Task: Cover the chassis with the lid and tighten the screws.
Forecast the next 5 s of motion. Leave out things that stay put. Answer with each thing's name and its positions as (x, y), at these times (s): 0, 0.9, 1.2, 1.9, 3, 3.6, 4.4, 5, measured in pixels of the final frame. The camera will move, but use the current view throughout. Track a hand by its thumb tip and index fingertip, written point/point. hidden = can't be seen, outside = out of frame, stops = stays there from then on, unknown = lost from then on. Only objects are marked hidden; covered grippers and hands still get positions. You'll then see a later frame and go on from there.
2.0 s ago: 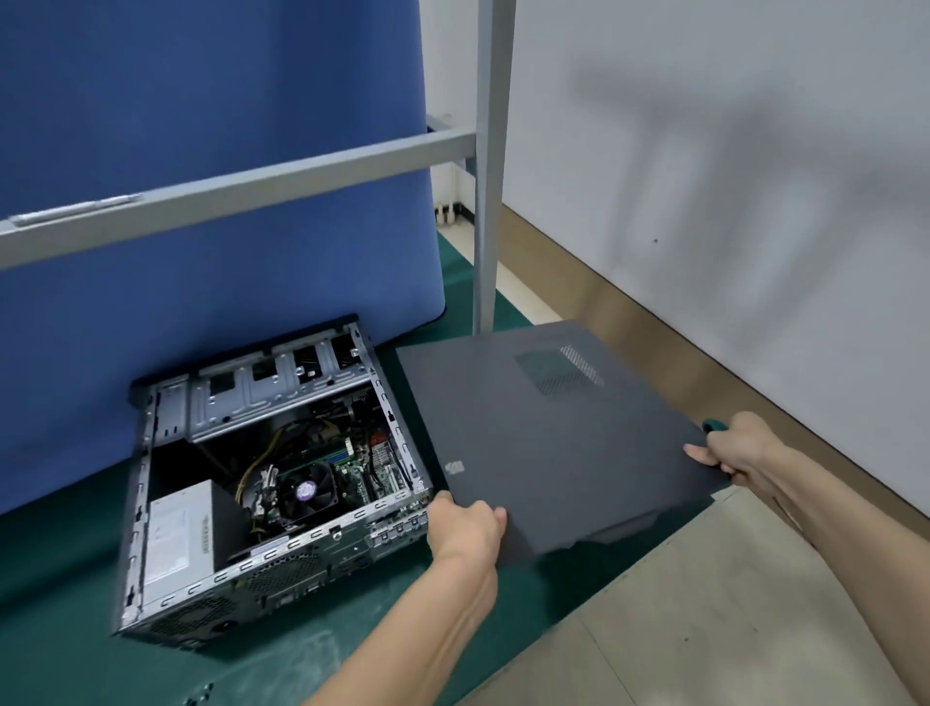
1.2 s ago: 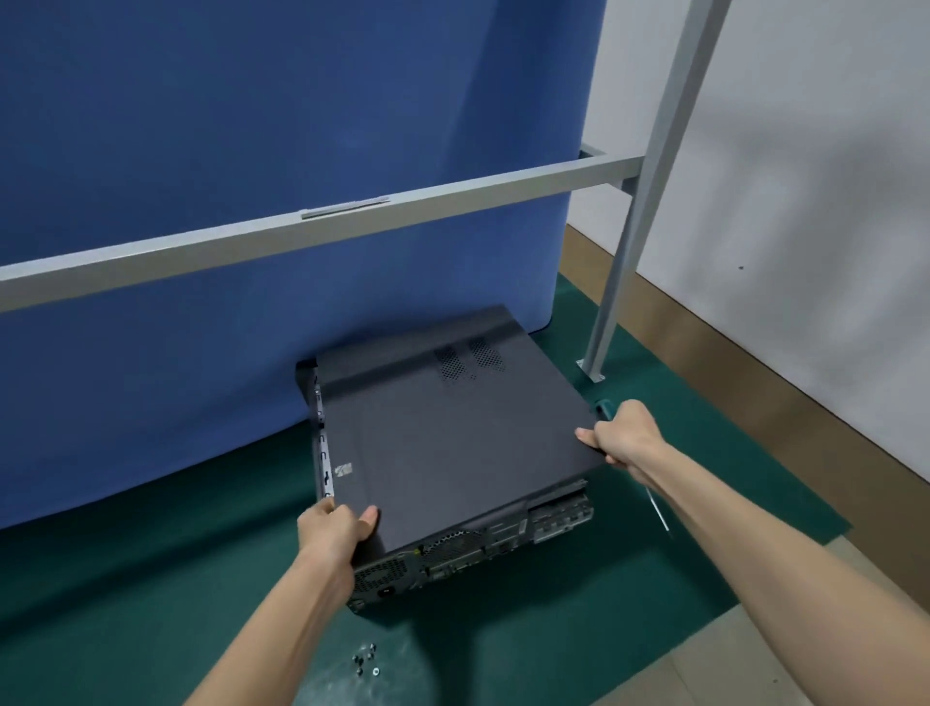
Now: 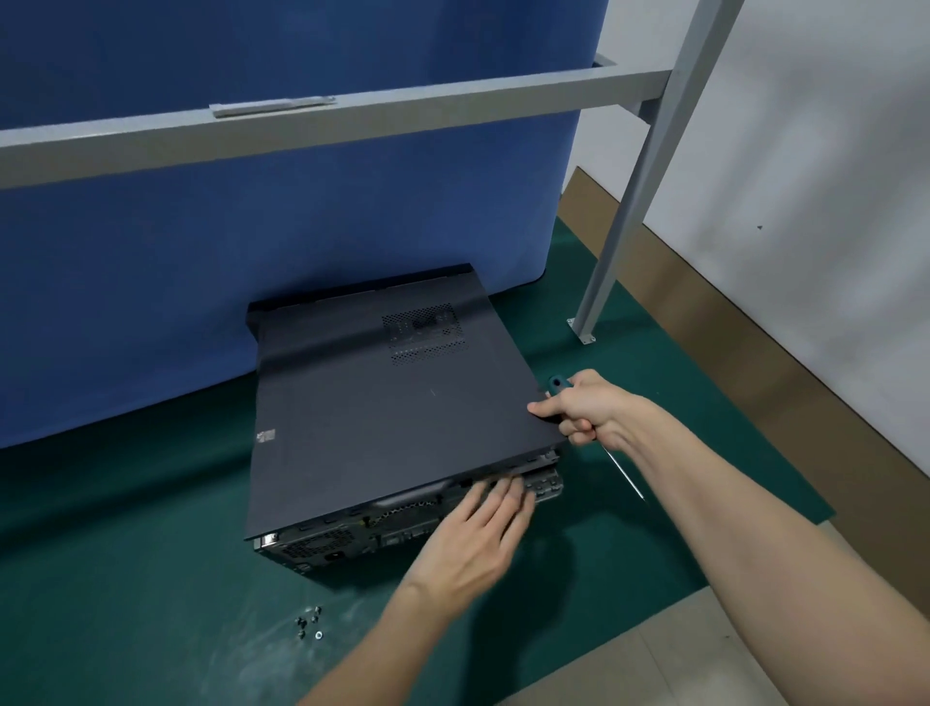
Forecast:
dark gray computer side panel: (395, 396) (395, 396) (398, 396) (410, 411) (402, 402) (395, 416) stops
green-handled screwdriver: (596, 437) (601, 429) (598, 436) (601, 478) (600, 474) (585, 482) (582, 490) (582, 493)
left hand: (505, 536)/(517, 496) (478, 485)/(504, 438) (449, 522)/(472, 476) (390, 518)/(429, 460) (291, 455)/(250, 489) (296, 479)/(250, 489) (281, 478)/(241, 476) (280, 478)/(239, 472)
right hand: (531, 413)/(558, 397) (540, 402)/(559, 387) (538, 408)/(561, 395) (541, 434)/(571, 415) (542, 437)/(571, 441) (537, 440)/(568, 427) (537, 443)/(564, 455) (539, 445)/(565, 460)

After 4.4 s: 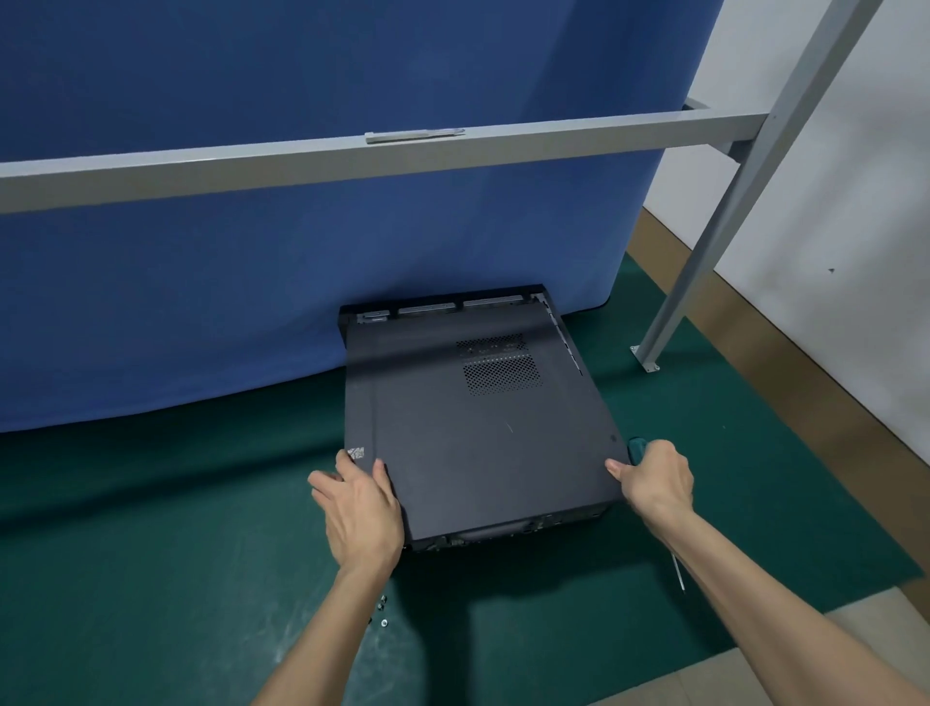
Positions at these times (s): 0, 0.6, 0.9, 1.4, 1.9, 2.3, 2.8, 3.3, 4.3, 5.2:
green-handled screwdriver: (658, 511) (658, 512) (660, 520) (660, 511) (672, 502) (680, 496) (640, 492) (631, 480) stops
left hand: (376, 465)/(339, 459) (375, 464)/(337, 456) (373, 468)/(336, 456) (380, 462)/(345, 452) (383, 461)/(354, 450) (480, 469)/(469, 437) (508, 456)/(505, 442) (459, 530)/(460, 438) (491, 490)/(465, 429) (417, 297)/(403, 293)
right hand: (613, 460)/(642, 473) (615, 462)/(644, 478) (617, 466)/(646, 487) (619, 460)/(645, 476) (611, 454)/(636, 439) (650, 446)/(658, 452) (631, 469)/(634, 457) (544, 540)/(545, 425) (535, 460)/(536, 411) (552, 428)/(556, 415)

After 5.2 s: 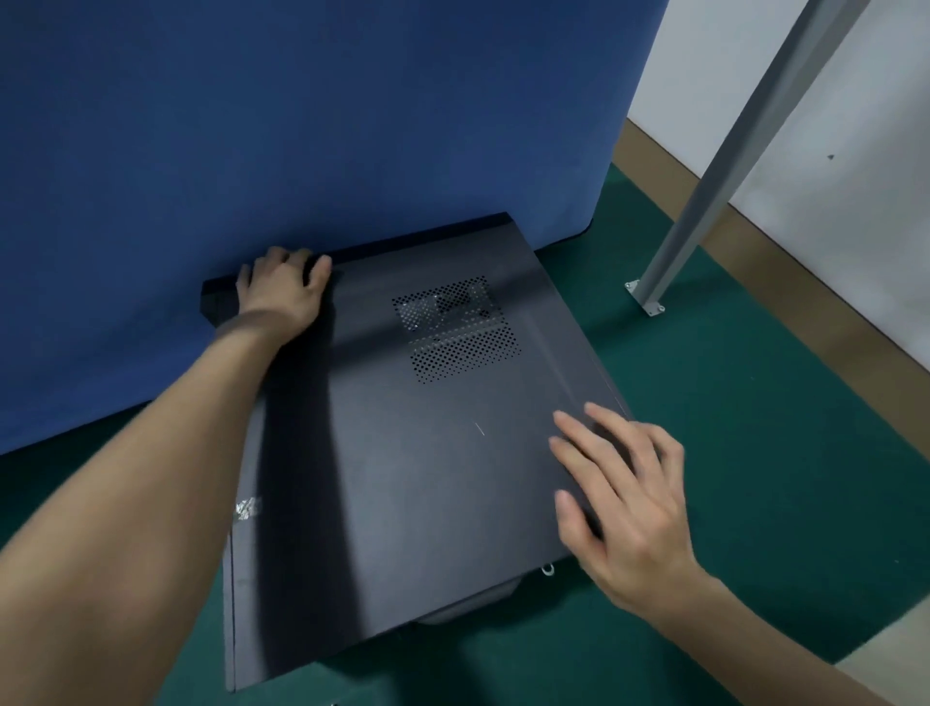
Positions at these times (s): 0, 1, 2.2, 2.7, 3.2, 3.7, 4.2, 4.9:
green-handled screwdriver: (737, 612) (737, 612) (737, 612) (698, 517) (749, 484) (907, 581) outside (880, 590)
small silver screw: hidden hidden (518, 698) (647, 537) (665, 521) (668, 521) (656, 527) (659, 520)
left hand: (322, 257)/(304, 252) (360, 567)/(345, 519) (544, 701)/(546, 703) (653, 560)/(646, 544) (679, 535)/(665, 535) (692, 527)/(673, 528) (676, 534)/(666, 529) (678, 525)/(667, 519)
right hand: (554, 461)/(555, 431) (537, 459)/(526, 416) (600, 646)/(614, 654) (653, 474)/(668, 451) (714, 425)/(721, 438) (847, 525)/(837, 529) (773, 612)/(735, 572) (687, 541)/(701, 543)

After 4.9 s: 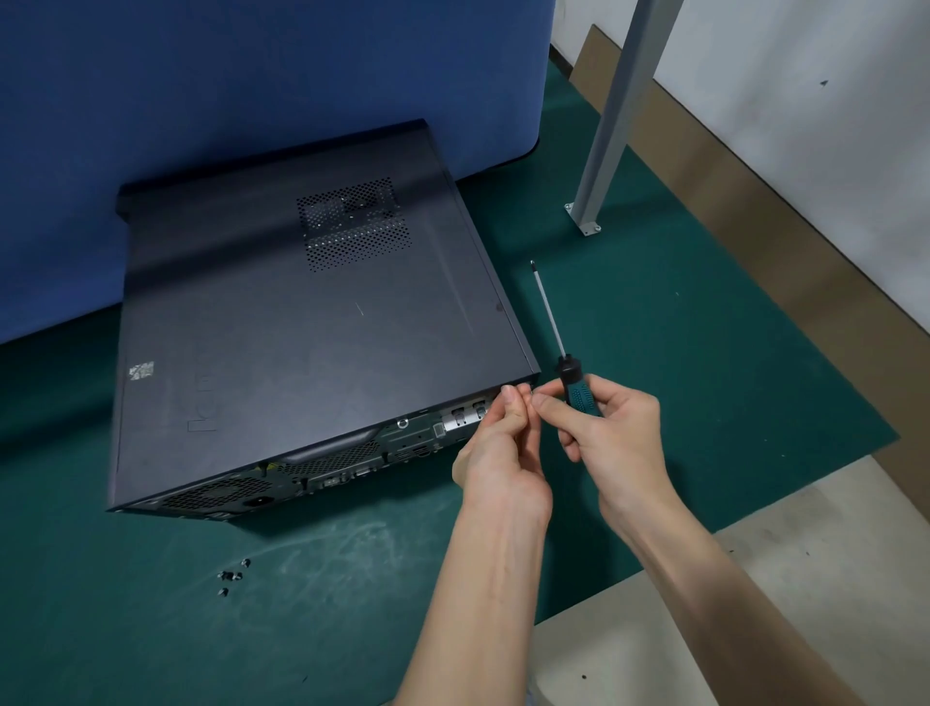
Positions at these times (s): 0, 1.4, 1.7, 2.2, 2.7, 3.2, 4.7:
green-handled screwdriver: (565, 360) (588, 458) (583, 462) (573, 472) (570, 481) (551, 486) (549, 481)
left hand: (530, 390)/(527, 389) (520, 401)/(529, 394) (522, 402)/(530, 396) (520, 395)/(527, 399) (519, 394)/(539, 400) (527, 398)/(540, 404) (570, 475)/(545, 424)
right hand: (531, 401)/(539, 400) (585, 478)/(600, 499) (581, 482)/(586, 497) (573, 480)/(562, 505) (557, 478)/(571, 500) (523, 493)/(530, 499) (542, 528)/(554, 557)

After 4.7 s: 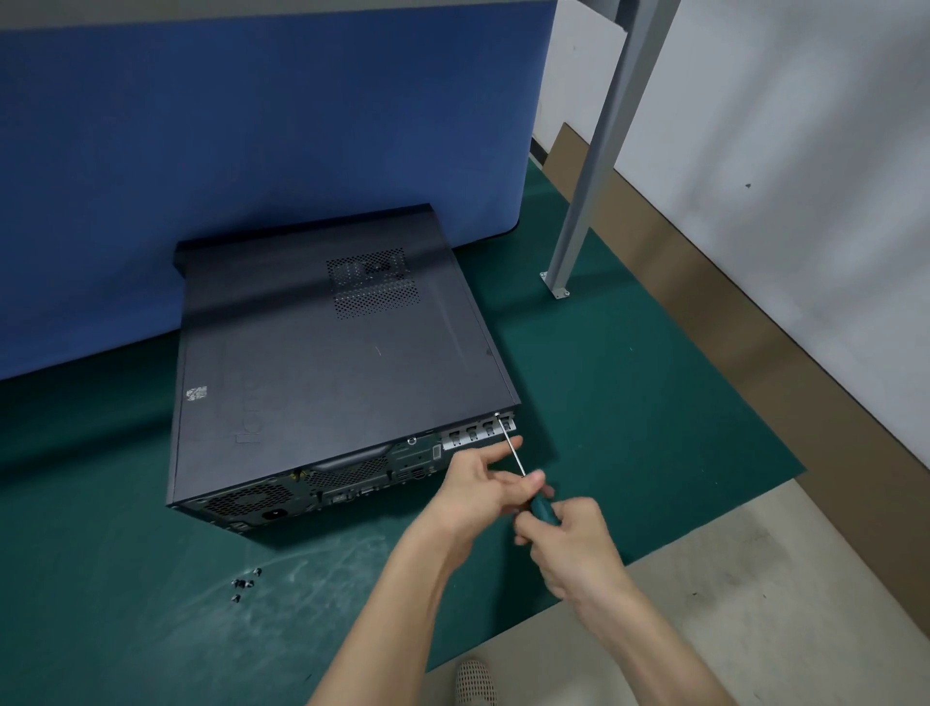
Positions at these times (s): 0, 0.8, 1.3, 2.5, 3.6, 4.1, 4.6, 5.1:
green-handled screwdriver: (527, 482) (529, 480) (530, 482) (441, 563) (379, 549) (382, 559) (376, 584) (381, 586)
small silver screw: hidden hidden hidden hidden (282, 503) (288, 484) stops
left hand: (543, 480)/(524, 445) (529, 477)/(523, 441) (537, 476)/(514, 441) (334, 554)/(336, 556) (290, 502)/(280, 510) (290, 498)/(280, 488) (291, 486)/(261, 499) (291, 484)/(273, 491)
right hand: (521, 526)/(531, 547) (503, 521)/(532, 532) (504, 520)/(532, 533) (432, 583)/(451, 622) (355, 570)/(366, 613) (359, 584)/(363, 629) (354, 610)/(350, 647) (357, 612)/(360, 656)

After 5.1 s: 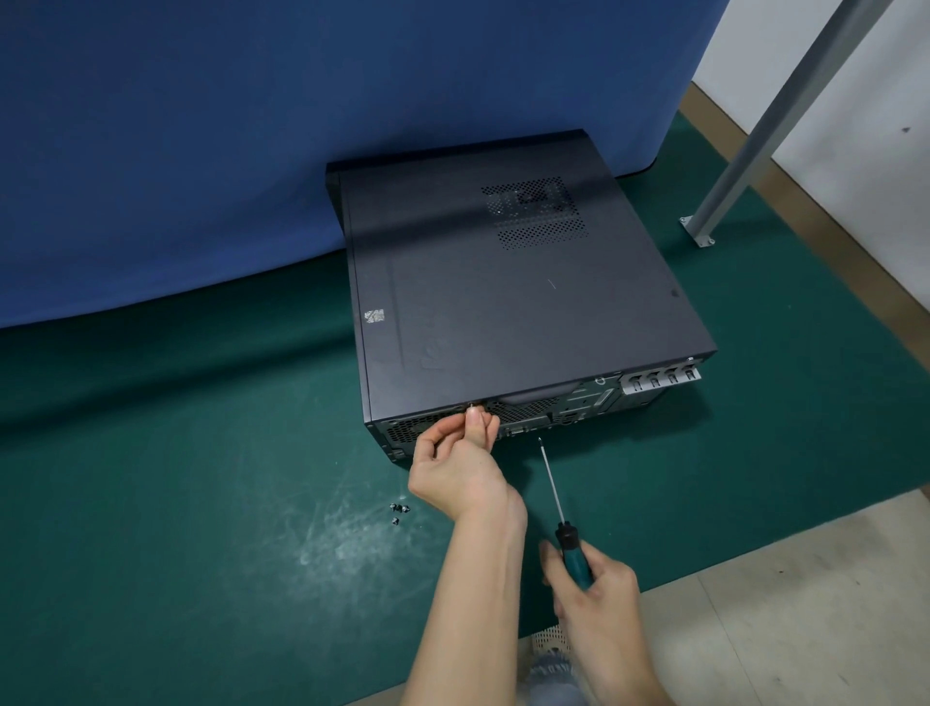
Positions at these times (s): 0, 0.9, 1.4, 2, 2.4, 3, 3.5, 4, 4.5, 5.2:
green-handled screwdriver: (564, 524) (525, 485) (523, 479) (519, 481) (506, 487) (502, 483) (506, 491) (502, 485) stops
left hand: (476, 414)/(464, 419) (484, 426)/(479, 413) (481, 425)/(487, 414) (479, 424)/(488, 411) (479, 423)/(484, 409) (488, 424)/(507, 431) (516, 492)/(503, 431) (513, 504)/(494, 434) (515, 507)/(495, 426) (505, 499)/(473, 418)
right hand: (539, 546)/(551, 588) (509, 503)/(555, 551) (508, 493)/(549, 544) (509, 489)/(535, 533) (488, 498)/(497, 548) (477, 501)/(476, 534) (463, 551)/(490, 558) (478, 559)/(511, 575) (470, 542)/(501, 563) (465, 544)/(497, 558)

